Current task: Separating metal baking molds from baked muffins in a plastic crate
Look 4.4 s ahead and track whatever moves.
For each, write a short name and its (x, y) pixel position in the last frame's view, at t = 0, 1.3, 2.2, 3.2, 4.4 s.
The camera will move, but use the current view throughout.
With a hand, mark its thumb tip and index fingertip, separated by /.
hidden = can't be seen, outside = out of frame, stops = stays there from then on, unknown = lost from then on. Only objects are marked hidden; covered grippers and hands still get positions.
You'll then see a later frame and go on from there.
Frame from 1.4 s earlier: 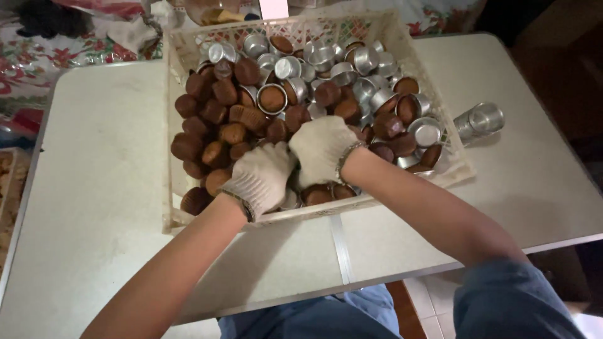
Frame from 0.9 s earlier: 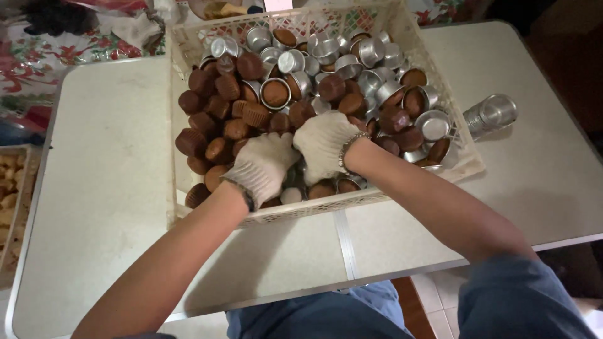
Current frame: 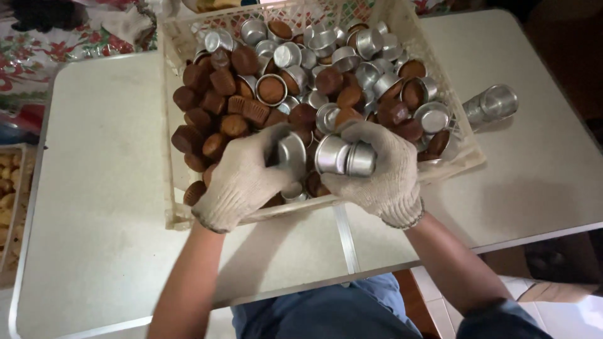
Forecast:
stack of nested metal molds: (345, 157) (318, 160) hidden hidden (326, 155)
left hand: (302, 167)/(292, 130) (312, 170)/(306, 170) (295, 191)/(280, 180) (303, 188)/(290, 182) (319, 134)/(323, 149)
right hand: (322, 170)/(339, 134) (311, 176)/(302, 154) (308, 205)/(318, 186) (302, 187)/(303, 164) (295, 179)/(313, 126)

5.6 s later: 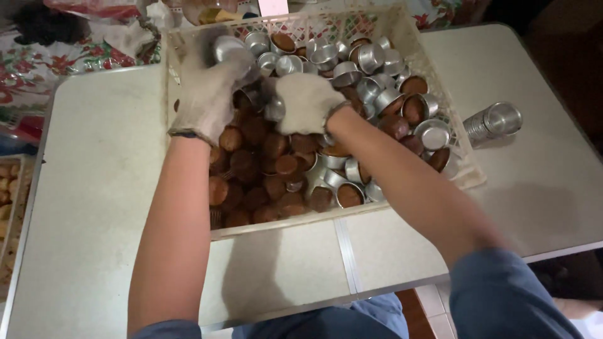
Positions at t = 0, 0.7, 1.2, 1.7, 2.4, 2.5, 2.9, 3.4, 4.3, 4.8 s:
stack of nested metal molds: (273, 105) (296, 50) (288, 57) (321, 157) (357, 171) (365, 166) (343, 163) (397, 156) (482, 185) (482, 185)
small metal mold: hidden (246, 72) (244, 74) (268, 81) (308, 120) (323, 144) hidden hidden hidden hidden
left hand: (253, 59)/(234, 33) (260, 88)/(261, 51) (244, 57)/(249, 44) (264, 71)/(269, 61) (314, 102)/(322, 97) (331, 116)/(347, 123) (347, 131)/(368, 121) (336, 118)/(359, 122) (243, 168)/(238, 135) (301, 179)/(295, 146)
right hand: (286, 122)/(284, 114) (275, 87)/(290, 33) (270, 58)/(298, 22) (308, 171)/(314, 135) (329, 178)/(363, 148) (330, 171)/(374, 141) (319, 180)/(352, 133) (397, 159)/(415, 129) (497, 151)/(499, 140) (310, 147)/(330, 147)

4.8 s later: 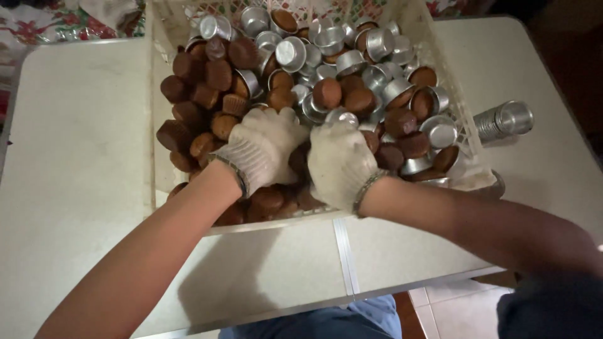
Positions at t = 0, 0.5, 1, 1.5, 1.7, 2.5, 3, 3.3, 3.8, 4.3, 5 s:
stack of nested metal molds: hidden hidden hidden hidden hidden (339, 148) (369, 181) (338, 160) (352, 138) (371, 150) (324, 157)
small metal mold: hidden hidden hidden hidden hidden hidden hidden hidden hidden (290, 85) (286, 168)
left hand: (301, 174)/(296, 139) (244, 142)/(244, 109) (301, 175)/(295, 161) (321, 185)/(304, 178) (336, 162)/(314, 161) (304, 141)/(303, 125) (218, 103)/(217, 92) (236, 113)/(231, 98) (326, 84)/(338, 89) (316, 101)/(296, 76) (306, 181)/(285, 143)
right hand: (313, 141)/(334, 142) (311, 172)/(312, 145) (405, 112)/(402, 109) (463, 116)/(472, 113) (517, 144)/(505, 128) (304, 160)/(315, 117) (322, 156)/(340, 141) (311, 160)/(333, 131) (339, 153)/(351, 112) (345, 148)/(372, 112) (342, 156)/(353, 146)

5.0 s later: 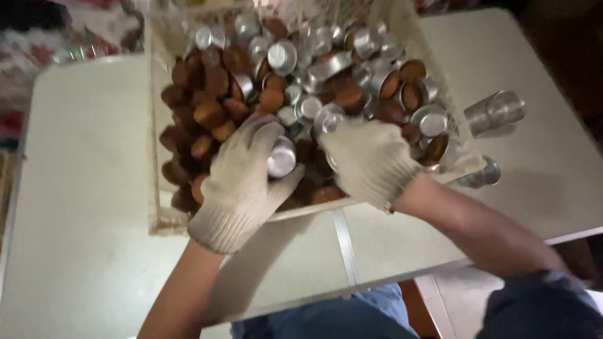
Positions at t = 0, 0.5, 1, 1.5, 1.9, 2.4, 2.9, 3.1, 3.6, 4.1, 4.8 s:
stack of nested metal molds: (315, 144) (287, 150) (321, 146) (325, 151) (372, 100) (315, 100) (396, 88) (318, 155) (331, 140) (348, 150) (356, 168)
small metal mold: (280, 157) (237, 121) (286, 124) hidden hidden hidden hidden hidden hidden hidden hidden
metal mold with brown muffin: hidden hidden hidden hidden hidden hidden (304, 122) (284, 126) (285, 125) (279, 146) (337, 137)
left hand: (299, 169)/(277, 133) (255, 110)/(259, 114) (282, 127)/(278, 95) (275, 119)/(291, 95) (347, 183)/(325, 179) (351, 181)/(331, 167) (295, 111)/(311, 97) (298, 112)/(304, 105) (288, 106)/(297, 104) (263, 114)/(280, 115) (341, 148)/(334, 150)
right hand: (335, 146)/(345, 136) (274, 171)/(278, 132) (302, 151)/(322, 114) (298, 169)/(303, 130) (344, 119)/(337, 90) (322, 113)/(320, 97) (389, 101)/(390, 84) (310, 141)/(307, 117) (294, 146)/(327, 108) (310, 164)/(332, 122) (319, 164)/(338, 129)

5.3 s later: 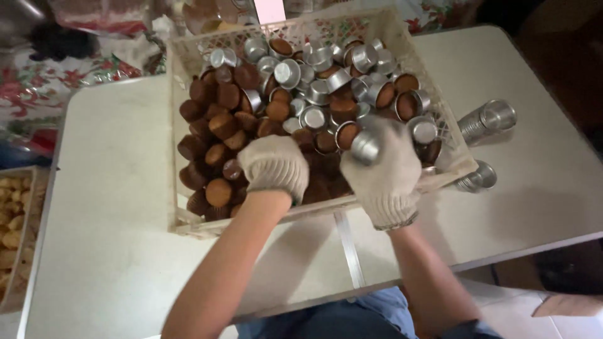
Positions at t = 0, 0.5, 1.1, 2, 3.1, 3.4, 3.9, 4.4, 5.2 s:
stack of nested metal molds: (366, 147) (337, 134) (345, 145) (360, 164) (531, 154) (485, 161) (483, 166) (480, 172) (480, 172)
left hand: (306, 153)/(294, 149) (323, 131)/(313, 122) (302, 143)/(292, 129) (285, 144)/(280, 174) (322, 151)/(327, 135) (350, 153)/(326, 134) (338, 148)/(331, 134) (332, 165)/(336, 143) (327, 128)/(320, 117)
right hand: (347, 152)/(361, 121) (343, 153)/(341, 140) (329, 137)/(335, 127) (342, 167)/(349, 140) (533, 158)/(531, 142) (461, 174)/(476, 159) (442, 160)/(439, 157) (358, 180)/(373, 177) (356, 153)/(355, 128)

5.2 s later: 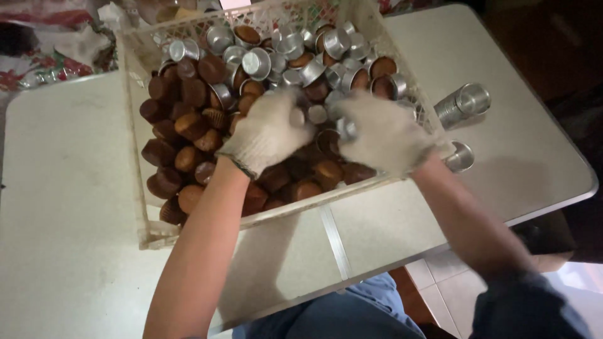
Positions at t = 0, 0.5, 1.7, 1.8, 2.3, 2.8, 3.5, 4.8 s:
stack of nested metal molds: (346, 128) (329, 114) (362, 143) (345, 146) (317, 156) (364, 132) hidden (335, 146)
left hand: (306, 124)/(298, 114) (293, 103)/(289, 124) (340, 113)/(324, 122) (325, 117)/(325, 136) (288, 89)/(294, 100) (316, 74)/(312, 74) (298, 100)/(303, 77) (333, 142)/(323, 120)
right hand: (337, 148)/(335, 122) (327, 134)/(319, 120) (335, 154)/(348, 114) (324, 161)/(337, 119) (303, 172)/(307, 132) (341, 138)/(361, 110) (335, 80)/(353, 73) (319, 155)/(334, 118)

